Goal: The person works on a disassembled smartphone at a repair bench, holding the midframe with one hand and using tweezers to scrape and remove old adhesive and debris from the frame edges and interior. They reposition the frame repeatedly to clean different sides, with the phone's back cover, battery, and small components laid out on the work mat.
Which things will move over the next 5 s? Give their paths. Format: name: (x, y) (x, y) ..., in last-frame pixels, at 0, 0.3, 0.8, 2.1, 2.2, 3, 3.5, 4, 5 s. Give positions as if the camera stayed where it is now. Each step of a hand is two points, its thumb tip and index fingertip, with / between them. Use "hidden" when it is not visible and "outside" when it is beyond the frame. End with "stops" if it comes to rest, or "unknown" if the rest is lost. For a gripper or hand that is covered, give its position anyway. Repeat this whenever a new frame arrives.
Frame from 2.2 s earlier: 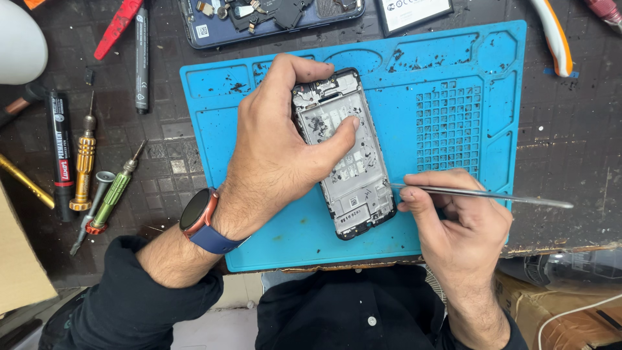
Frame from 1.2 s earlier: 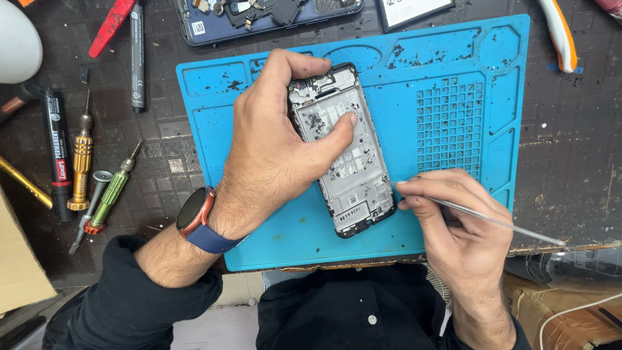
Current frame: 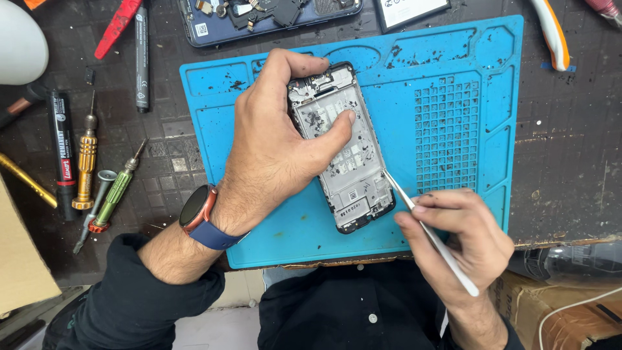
metal tweezers: (431, 234) (442, 233) (439, 232) (428, 236) (420, 238) (432, 235) (422, 237) (437, 234) (446, 231)
right hand: (401, 212)/(425, 211) (410, 208)/(430, 208) (405, 204)/(429, 216) (392, 211)/(419, 217) (388, 215)/(414, 220) (399, 206)/(422, 212) (386, 214)/(418, 216) (402, 211)/(430, 206) (417, 207)/(439, 202)

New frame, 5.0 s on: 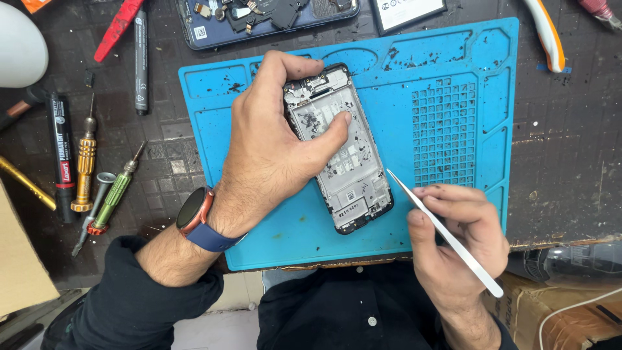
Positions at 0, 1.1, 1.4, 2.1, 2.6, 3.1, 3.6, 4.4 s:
metal tweezers: (444, 232) (420, 240) (411, 242) (453, 220) (464, 206) (466, 212) (456, 225) (437, 224)
left hand: (345, 116)/(314, 70) (346, 116)/(314, 70) (344, 116)/(310, 72) (339, 124)/(303, 82) (383, 181)/(389, 150) (392, 189)/(388, 182) (392, 194)/(391, 177) (389, 209)/(388, 173)
right hand: (415, 208)/(437, 203) (391, 206)/(409, 209) (383, 213)/(400, 213) (414, 195)/(433, 205) (423, 182)/(441, 197) (434, 206)/(466, 194) (459, 230)/(447, 210) (423, 225)/(441, 204)

